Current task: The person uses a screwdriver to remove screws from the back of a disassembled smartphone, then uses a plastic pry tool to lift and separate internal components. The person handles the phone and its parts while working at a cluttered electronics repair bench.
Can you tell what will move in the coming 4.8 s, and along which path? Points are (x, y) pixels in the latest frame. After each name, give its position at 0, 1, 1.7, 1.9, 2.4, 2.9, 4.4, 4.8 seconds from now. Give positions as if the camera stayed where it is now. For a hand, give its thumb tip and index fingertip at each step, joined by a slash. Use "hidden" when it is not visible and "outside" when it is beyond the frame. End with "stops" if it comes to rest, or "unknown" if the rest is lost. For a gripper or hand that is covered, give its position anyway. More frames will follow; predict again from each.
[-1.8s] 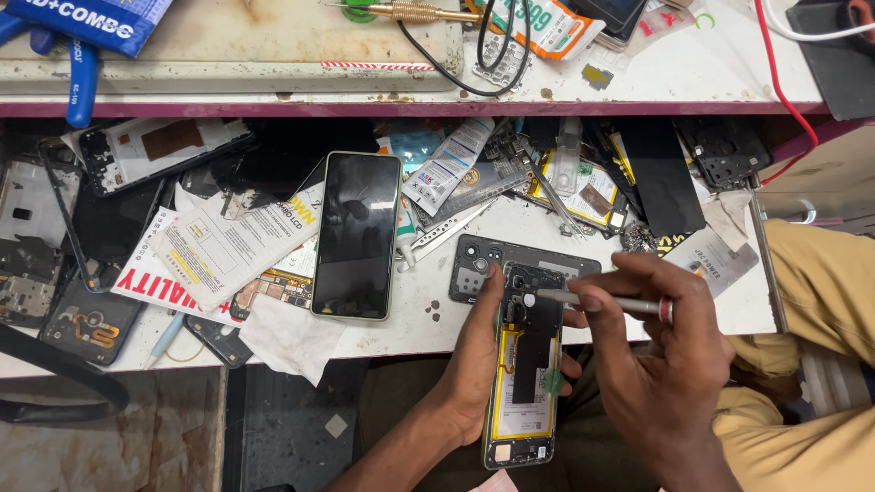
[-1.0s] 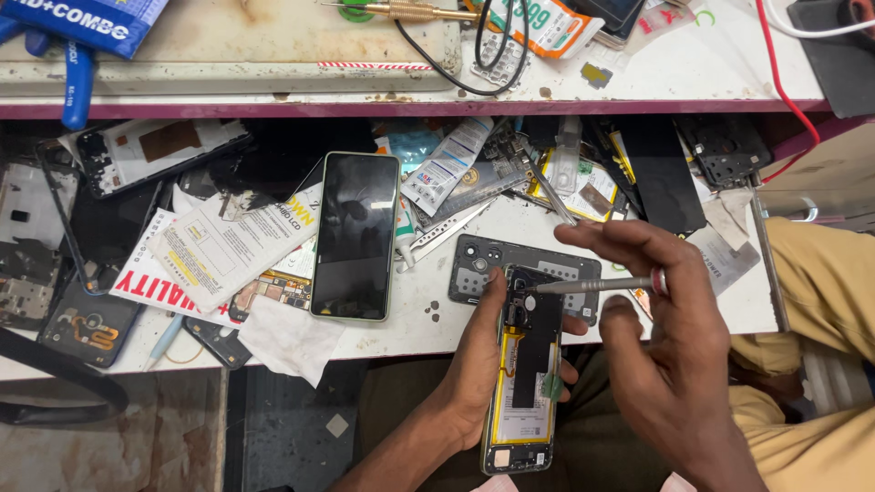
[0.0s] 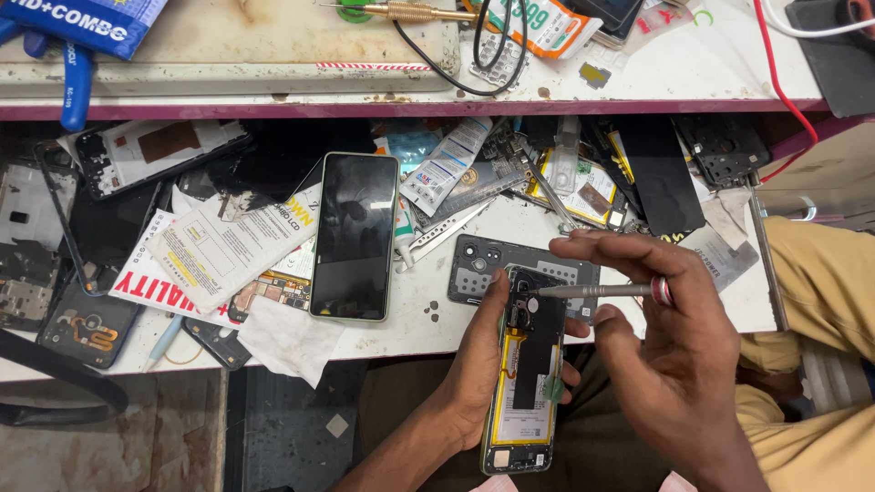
opened smartphone with exposed battery: (525, 369) (525, 368) (518, 355) (515, 349) (513, 347) (518, 345) (577, 287) (570, 283)
silver screwdriver with red cap: (599, 291) (608, 294) (650, 289) (616, 283) (617, 287) (717, 299) hidden hidden
left hand: (491, 270)/(573, 311) (493, 269)/(577, 318) (458, 257)/(571, 291) (455, 252)/(565, 285) (454, 253)/(552, 276) (456, 256)/(550, 271) (496, 232)/(549, 197) (494, 232)/(545, 201)
right hand: (604, 309)/(609, 245) (610, 297)/(631, 245) (653, 282)/(684, 245) (620, 280)/(642, 245) (622, 283)/(641, 248) (705, 306)/(704, 293) (609, 358)/(567, 300) (604, 355)/(564, 299)

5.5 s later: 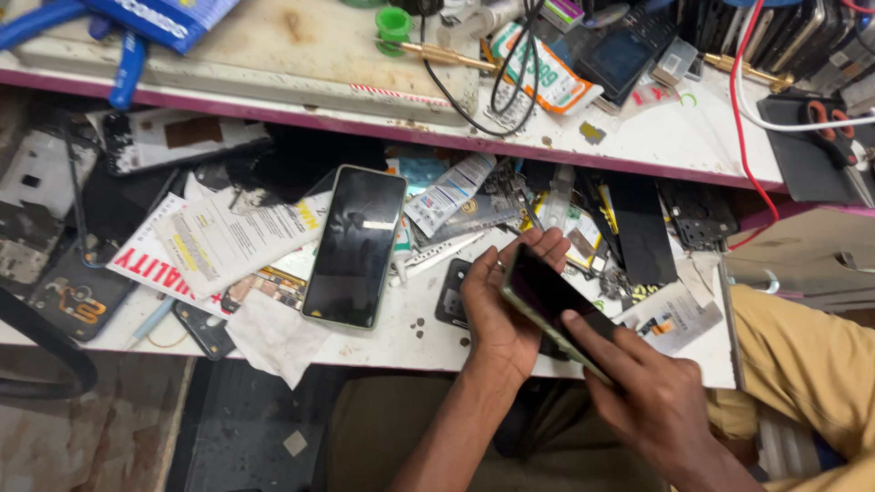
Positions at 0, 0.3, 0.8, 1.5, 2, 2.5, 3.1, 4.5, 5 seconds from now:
opened smartphone with exposed battery: (563, 313) (599, 304) (601, 304) (563, 316) (621, 304) (529, 361) (486, 318) stops
silver screwdriver with red cap: hidden hidden hidden hidden (678, 324) hidden hidden (636, 293) (601, 308)
left hand: (492, 253)/(539, 235) (474, 246)/(530, 234) (474, 247)/(530, 231) (497, 257)/(544, 234) (482, 231)/(514, 228) (465, 287)/(525, 293) (427, 253)/(477, 256) (417, 245)/(476, 249) (420, 243)/(477, 246)
right hand: (588, 370)/(572, 311) (621, 357)/(612, 291) (625, 363)/(616, 302) (589, 380)/(560, 319) (636, 343)/(635, 291) (595, 358)/(562, 351) (608, 192)/(607, 189) (635, 280)/(633, 274) (596, 300)/(600, 292)

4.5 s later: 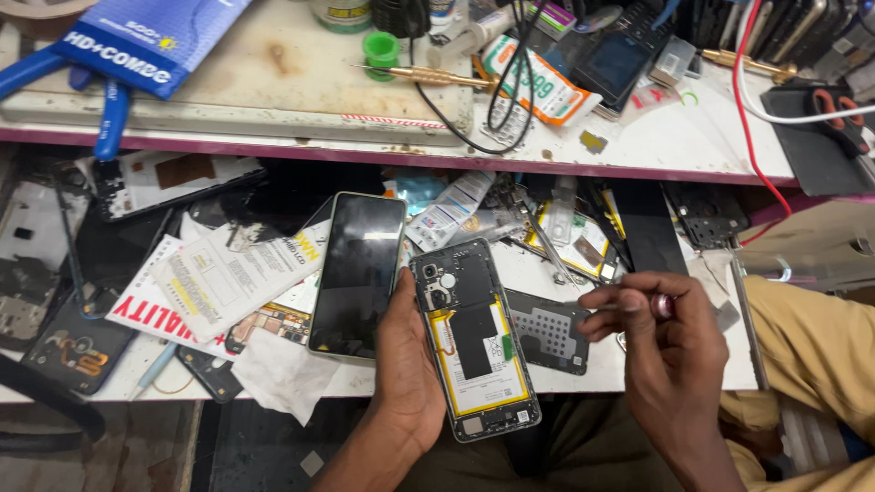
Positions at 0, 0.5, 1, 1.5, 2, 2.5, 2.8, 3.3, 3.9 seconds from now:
opened smartphone with exposed battery: (474, 340) (479, 341) (478, 345) (473, 347) (472, 344) (491, 355) (513, 366) (524, 383) (526, 384)
silver screwdriver with red cap: (632, 307) (598, 323) (589, 325) (604, 317) (609, 310) (607, 322) (583, 332) (648, 348) (651, 366)
left hand: (404, 273)/(466, 270) (408, 271)/(467, 268) (408, 274)/(467, 274) (400, 277)/(460, 274) (400, 278)/(462, 276) (432, 283)/(492, 283) (457, 291)/(517, 298) (467, 290)/(553, 316) (470, 295)/(555, 321)
right hand: (630, 295)/(627, 287) (592, 314)/(596, 305) (563, 327)/(571, 316) (578, 316)/(572, 318) (594, 309)/(583, 313) (563, 330)/(559, 316) (548, 340)/(552, 315) (651, 333)/(623, 349) (648, 361)/(716, 342)

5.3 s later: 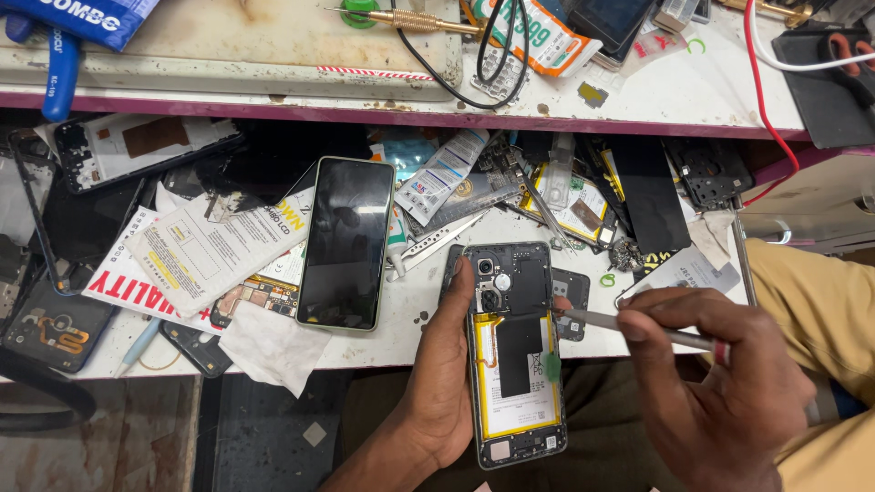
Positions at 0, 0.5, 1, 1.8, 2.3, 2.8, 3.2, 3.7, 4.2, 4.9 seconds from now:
silver screwdriver with red cap: (643, 329) (637, 324) (636, 320) (643, 314) (647, 314) (698, 342) (617, 332) (553, 324) (559, 331) (568, 321)
left hand: (459, 262)/(554, 295) (456, 261)/(545, 287) (457, 260)/(544, 287) (463, 263)/(548, 293) (464, 263)/(547, 294) (463, 263)/(545, 299) (480, 272)/(540, 293) (488, 285)/(521, 281) (487, 283)/(521, 279) (487, 278)/(532, 299)
right hand: (627, 307)/(678, 311) (634, 306)/(681, 310) (633, 300)/(677, 298) (644, 307)/(681, 283) (651, 314)/(687, 293) (665, 308)/(682, 296) (547, 326)/(547, 304) (532, 327)/(537, 311) (535, 329)/(531, 306) (545, 316)/(549, 311)

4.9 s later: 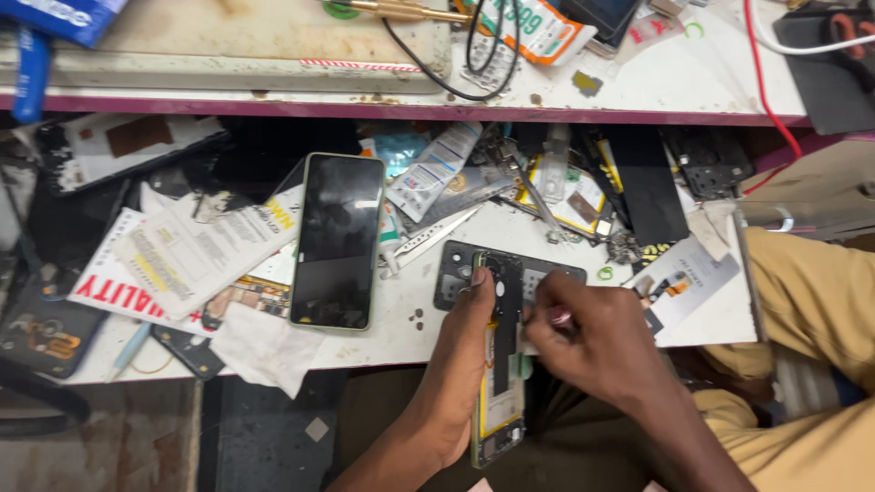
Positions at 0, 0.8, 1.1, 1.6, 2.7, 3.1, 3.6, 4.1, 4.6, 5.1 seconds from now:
opened smartphone with exposed battery: (500, 358) (496, 367) (499, 372) (512, 373) (513, 371) (512, 372) (511, 368) (511, 358) stops
silver screwdriver with red cap: (561, 318) hidden hidden (614, 313) (609, 332) (601, 321) (629, 323) (609, 301) (633, 297) (631, 293)
left hand: (476, 276)/(523, 296) (487, 288)/(510, 291) (500, 291)/(531, 298) (471, 276)/(547, 318) (467, 277)/(541, 319) (471, 274)/(543, 315) (466, 274)/(544, 319) (449, 261)/(539, 290) (454, 260)/(534, 285) (462, 260)/(544, 284)
right hand: (537, 313)/(542, 307) (512, 342)/(517, 322) (510, 337)/(527, 338) (625, 294)/(632, 281) (602, 313)/(645, 303) (598, 336)/(631, 297) (632, 317)/(664, 294) (609, 295)/(629, 280) (628, 290)/(657, 275) (625, 289)/(654, 271)

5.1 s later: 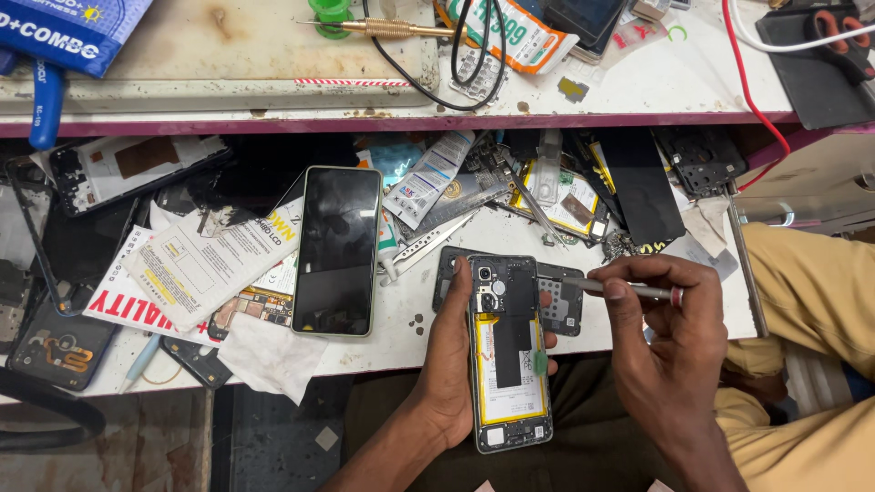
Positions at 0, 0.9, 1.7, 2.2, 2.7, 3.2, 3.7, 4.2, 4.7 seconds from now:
silver screwdriver with red cap: (618, 288) (616, 277) (627, 277) (626, 280) (623, 279) (627, 269) (642, 274) (584, 308) (584, 311)
left hand: (454, 262)/(536, 283) (465, 266)/(544, 303) (474, 269)/(550, 302) (473, 268)/(550, 301) (477, 273)/(548, 303) (475, 272)/(548, 306) (471, 270)/(547, 301) (469, 271)/(554, 316) (465, 276)/(552, 316)
right hand: (612, 285)/(639, 266) (615, 278)/(639, 246) (626, 266)/(656, 247) (625, 269)/(655, 249) (620, 266)/(652, 253) (619, 266)/(651, 230) (646, 262)/(667, 244) (585, 303)/(605, 280) (588, 307)/(609, 286)

